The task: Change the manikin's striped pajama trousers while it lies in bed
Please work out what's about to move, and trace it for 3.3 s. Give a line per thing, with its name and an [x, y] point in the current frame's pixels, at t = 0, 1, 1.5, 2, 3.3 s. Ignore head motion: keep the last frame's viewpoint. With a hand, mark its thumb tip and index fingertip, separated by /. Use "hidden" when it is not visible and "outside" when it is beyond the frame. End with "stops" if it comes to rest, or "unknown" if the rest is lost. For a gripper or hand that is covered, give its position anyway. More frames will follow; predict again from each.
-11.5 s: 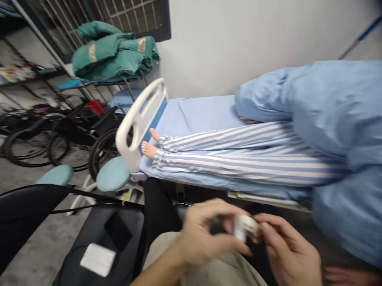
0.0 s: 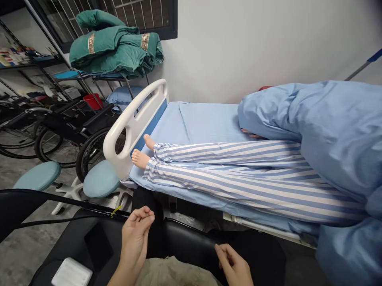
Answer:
left hand: [152, 215]/[142, 218] [154, 215]/[157, 214] [156, 216]/[159, 215] [159, 214]/[161, 214] [173, 161]/[176, 161]

